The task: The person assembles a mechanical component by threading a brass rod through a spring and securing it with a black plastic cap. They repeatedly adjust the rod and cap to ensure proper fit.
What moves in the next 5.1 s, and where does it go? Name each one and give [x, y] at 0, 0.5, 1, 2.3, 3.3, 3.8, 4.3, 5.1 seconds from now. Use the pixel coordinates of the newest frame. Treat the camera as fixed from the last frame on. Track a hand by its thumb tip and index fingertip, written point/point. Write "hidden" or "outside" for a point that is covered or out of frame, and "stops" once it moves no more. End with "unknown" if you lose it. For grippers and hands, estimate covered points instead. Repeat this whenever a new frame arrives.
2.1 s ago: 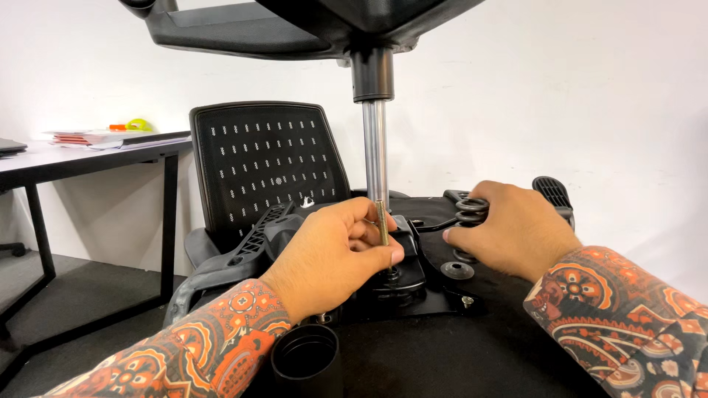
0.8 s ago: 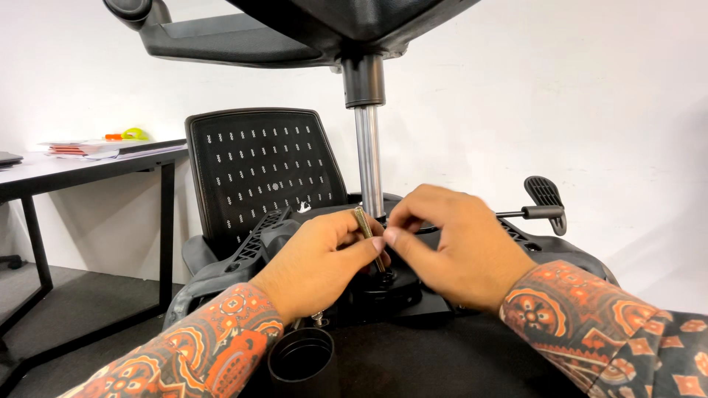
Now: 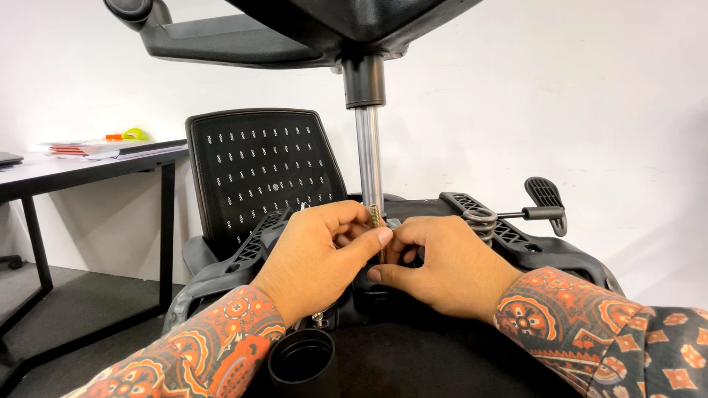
right hand: [372, 277]/[389, 267] [376, 273]/[387, 264] [376, 264]/[388, 261] [376, 281]/[391, 271] [384, 259]/[387, 251] [374, 270]/[387, 267] [375, 267]/[388, 265] [400, 241]/[392, 246]

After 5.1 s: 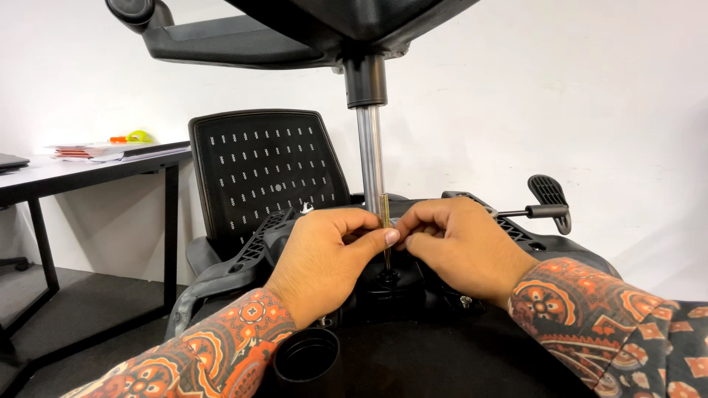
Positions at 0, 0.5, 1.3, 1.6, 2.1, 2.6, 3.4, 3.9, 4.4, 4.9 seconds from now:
brass threaded rod: [386, 226] [377, 233] [383, 231] [382, 232] [387, 231] [382, 234] [377, 234] [370, 238] stops
dark metal coil spring: [480, 224] [480, 224] [480, 224] [480, 224] [480, 224] [480, 224] [480, 224] [480, 224] [464, 201] [418, 197]
black plastic knob cap: [278, 237] [285, 236] [295, 235] [297, 233] [309, 219] [308, 203] [330, 210] [331, 206] [294, 219] [290, 227]
left hand: [393, 235]/[388, 248] [364, 210]/[377, 221] [314, 236]/[296, 222] [307, 217]/[283, 207] [282, 175]/[309, 209] [281, 173]/[316, 199] [306, 172]/[333, 206] [303, 166]/[337, 209] [320, 237]/[280, 204] [313, 241]/[284, 203]
right hand: [403, 241]/[395, 246] [373, 255]/[382, 250] [379, 250]/[381, 243] [380, 249]/[382, 242] [386, 248]/[380, 245] [381, 254]/[381, 247] [375, 255]/[374, 247] [464, 197]/[468, 190] [457, 178]/[475, 169] [411, 179]/[418, 153]

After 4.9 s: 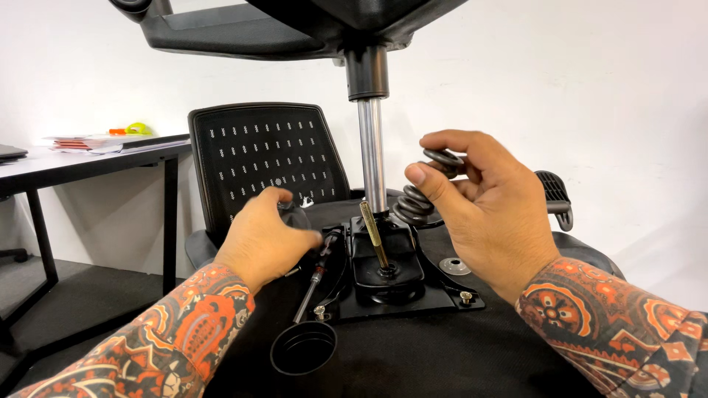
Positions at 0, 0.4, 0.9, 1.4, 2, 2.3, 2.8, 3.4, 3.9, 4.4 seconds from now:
brass threaded rod: [374, 234] [375, 234] [396, 236] hidden hidden hidden [387, 215] [389, 214] [391, 213] hidden
dark metal coil spring: [426, 189] [439, 189] [410, 192] [388, 244] [386, 243] [386, 243] [389, 253] stops
black plastic knob cap: [293, 221] [282, 236] [282, 236] [282, 236] [282, 236] [282, 236] hidden hidden hidden hidden
left hand: [316, 236]/[287, 198] [385, 260]/[389, 253] [407, 253]/[390, 259] [387, 288]/[383, 233] [400, 273]/[390, 243] [400, 274]/[382, 253] [392, 234]/[396, 215] [382, 216]/[398, 208] [380, 211]/[392, 211] [383, 210]/[393, 212]
right hand: [417, 174]/[425, 148] [434, 163]/[433, 150] [408, 171]/[412, 148] [374, 230]/[377, 199] [381, 220]/[379, 211] [383, 212]/[386, 220] [387, 199]/[381, 203] [392, 199]/[384, 203] [397, 199]/[389, 205] [393, 198]/[387, 198]

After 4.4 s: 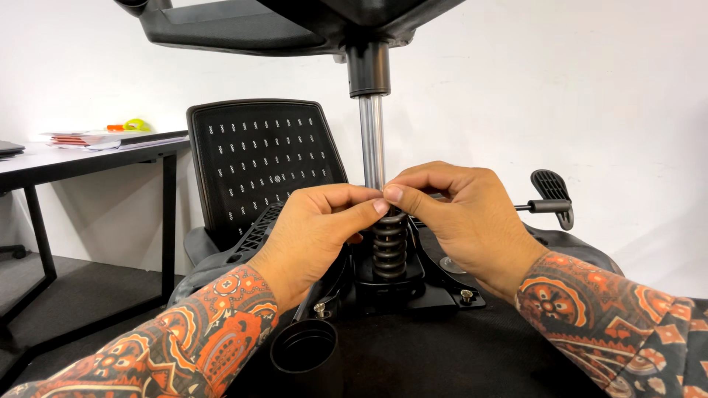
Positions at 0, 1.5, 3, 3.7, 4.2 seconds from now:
round metal washer: [451, 265] [437, 177] [390, 195] [383, 214] [382, 219]
left hand: [383, 205]/[393, 208] [386, 204]/[394, 205] [386, 206]/[396, 206] [364, 201]/[375, 195] [373, 205]/[379, 202]
right hand: [393, 193]/[387, 194] [438, 178]/[441, 166] [406, 197]/[393, 182] [396, 217]/[386, 199] [391, 206]/[382, 199]

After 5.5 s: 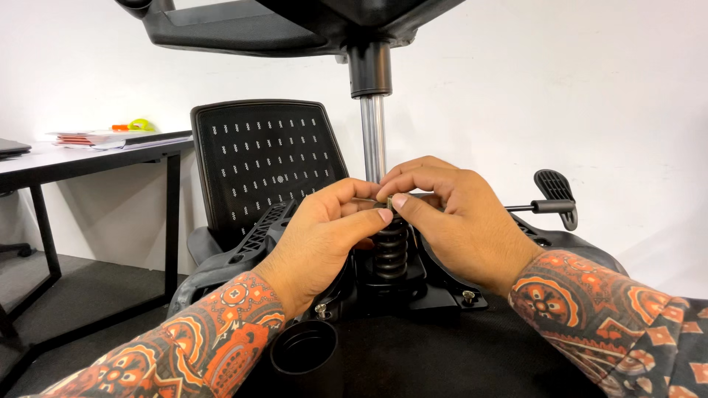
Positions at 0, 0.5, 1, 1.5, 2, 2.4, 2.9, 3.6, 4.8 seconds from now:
right hand: [391, 195]/[378, 201] [394, 197]/[388, 197] [393, 195]/[385, 199] [394, 192]/[384, 195] [396, 190]/[382, 195] [396, 192]/[380, 193] [398, 191]/[384, 193] [398, 193]/[389, 193] [398, 191]/[384, 196]

